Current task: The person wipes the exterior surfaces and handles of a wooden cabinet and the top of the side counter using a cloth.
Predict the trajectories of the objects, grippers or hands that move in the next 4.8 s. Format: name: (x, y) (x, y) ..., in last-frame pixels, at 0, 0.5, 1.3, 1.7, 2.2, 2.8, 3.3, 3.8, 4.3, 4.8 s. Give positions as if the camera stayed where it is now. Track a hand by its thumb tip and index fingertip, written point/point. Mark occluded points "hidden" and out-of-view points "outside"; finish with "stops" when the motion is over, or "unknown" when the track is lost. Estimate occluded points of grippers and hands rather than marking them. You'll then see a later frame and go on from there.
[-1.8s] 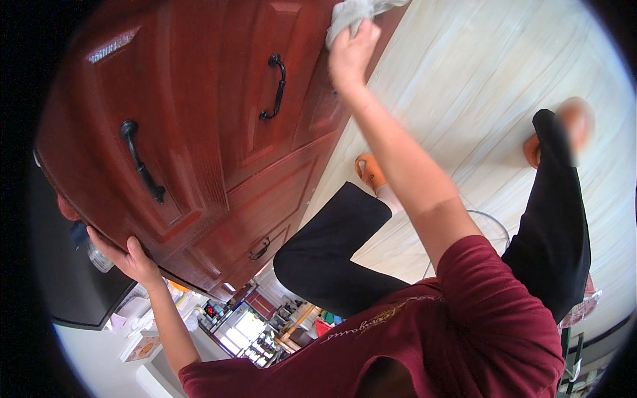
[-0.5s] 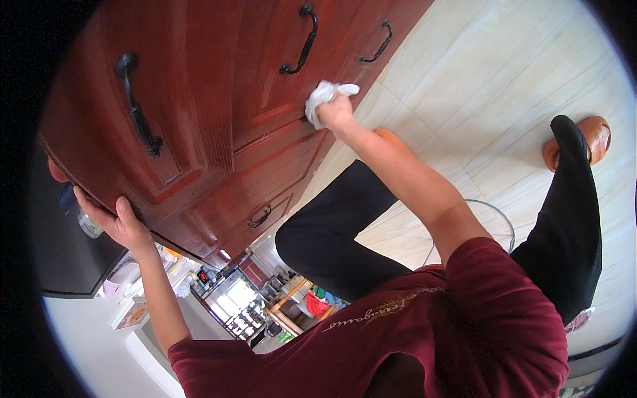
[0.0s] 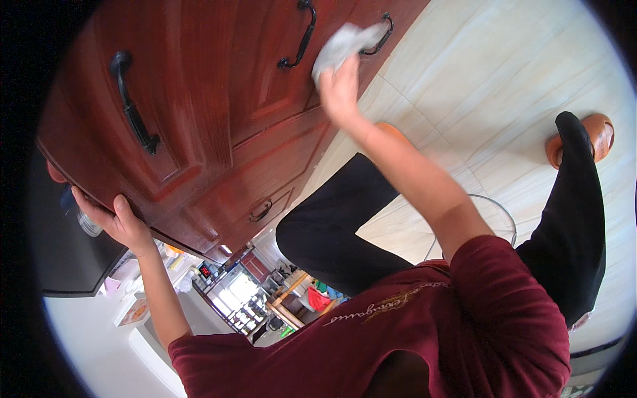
light gray cleaning cloth: (341, 47) (240, 154) (330, 106) (300, 126) (262, 134) (348, 95) (355, 81) (376, 53) (407, 18) (361, 71)
right hand: (330, 66)/(344, 45) (252, 187)/(242, 176) (338, 97)/(326, 95) (290, 126)/(288, 122) (251, 146)/(259, 136) (350, 83)/(344, 84) (353, 83)/(357, 77) (370, 63)/(378, 49) (406, 15)/(412, 10) (379, 60)/(361, 59)

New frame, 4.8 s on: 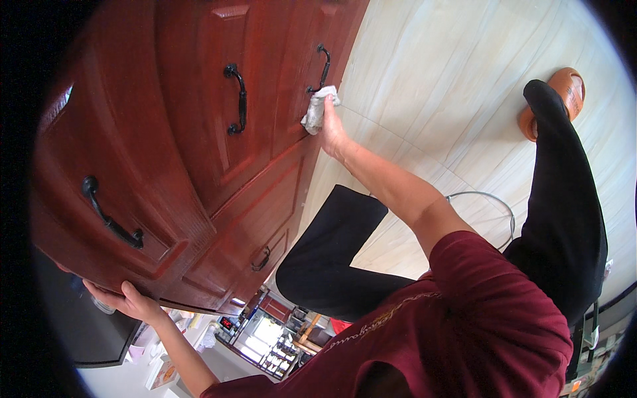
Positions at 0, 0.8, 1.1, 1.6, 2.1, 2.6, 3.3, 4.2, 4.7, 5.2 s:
light gray cleaning cloth: (317, 107) outside outside (345, 3) (347, 5) (331, 69) (300, 88) (320, 13) (318, 18) outside
right hand: (331, 92)/(315, 95) (296, 21)/outside outside (322, 9)/(347, 2) outside (330, 64)/(327, 58) (304, 101)/(298, 85) (328, 25)/(329, 9) (289, 46)/(314, 14) outside

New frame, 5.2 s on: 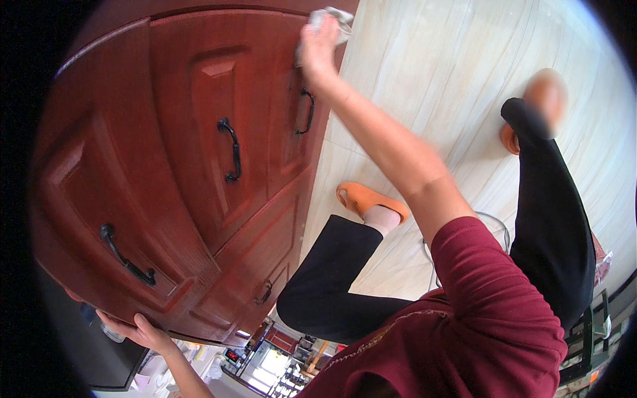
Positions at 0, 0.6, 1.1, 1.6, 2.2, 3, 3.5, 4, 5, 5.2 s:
light gray cleaning cloth: (327, 26) (291, 125) (310, 89) (327, 66) (290, 160) (292, 150) (295, 146) (288, 138) (302, 168) (303, 162)
right hand: (302, 31)/(325, 16) (291, 145)/(287, 121) (285, 116)/(297, 90) (299, 78)/(301, 64) (288, 153)/(291, 153) (289, 182)/(291, 175) (295, 146)/(299, 141) (289, 129)/(288, 127) (304, 157)/(305, 152) (303, 150)/(296, 151)

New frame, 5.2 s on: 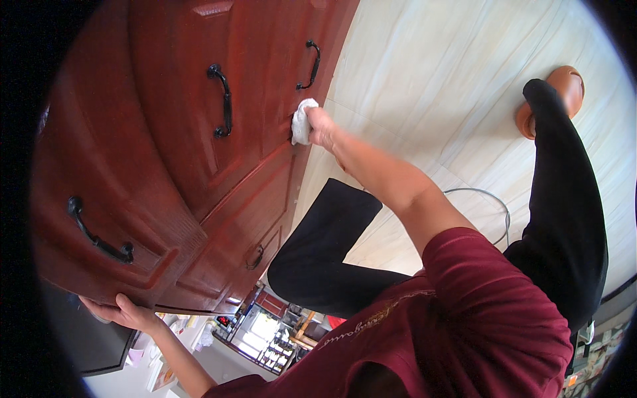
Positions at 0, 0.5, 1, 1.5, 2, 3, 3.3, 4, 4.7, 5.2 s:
light gray cleaning cloth: (303, 120) (289, 128) (312, 97) (312, 45) (311, 58) (317, 54) (317, 76) (314, 74) (311, 111) (294, 71)
right hand: (303, 107)/(295, 108) (292, 118)/(293, 109) (319, 86)/(317, 86) (307, 52)/(319, 49) (303, 68)/(310, 58) (315, 58)/(322, 54) (311, 87)/(310, 89) (320, 83)/(309, 71) (314, 113)/(308, 110) (300, 57)/(311, 57)

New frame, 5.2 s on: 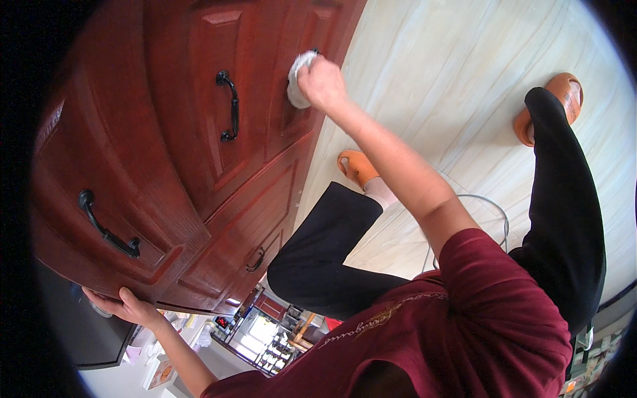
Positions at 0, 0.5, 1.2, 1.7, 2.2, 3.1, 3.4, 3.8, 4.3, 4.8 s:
light gray cleaning cloth: (299, 79) (303, 81) (288, 145) outside (280, 129) (327, 84) (318, 139) (328, 110) (348, 35) (321, 134)
left hand: (116, 287)/(87, 283) (115, 287)/(85, 286) (113, 284)/(84, 283) (116, 286)/(88, 283) (116, 283)/(87, 280) (117, 296)/(88, 288) (118, 294)/(87, 288) (115, 311)/(94, 311) unknown
right hand: (305, 65)/(315, 65) (299, 94)/(305, 87) (290, 142)/(294, 133) (298, 6)/outside (278, 122)/(285, 117) (327, 87)/(329, 86) (316, 133)/(314, 130) (323, 106)/(321, 110) (356, 16)/(354, 19) (320, 130)/(315, 131)

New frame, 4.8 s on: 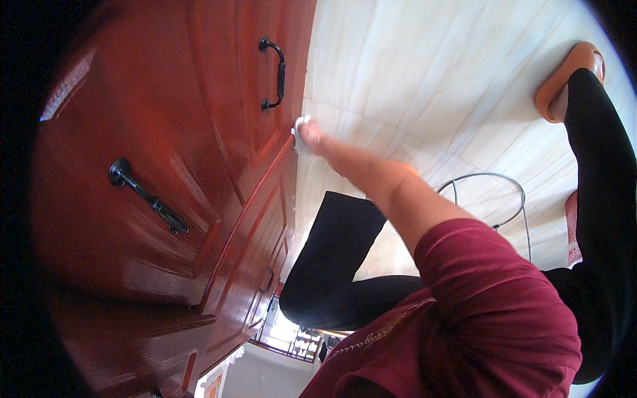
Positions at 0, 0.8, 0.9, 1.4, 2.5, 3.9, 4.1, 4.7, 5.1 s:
light gray cleaning cloth: (301, 133) outside (305, 39) outside hidden hidden hidden hidden hidden
right hand: (298, 129)/(292, 131) outside (304, 26)/(292, 18) outside unknown

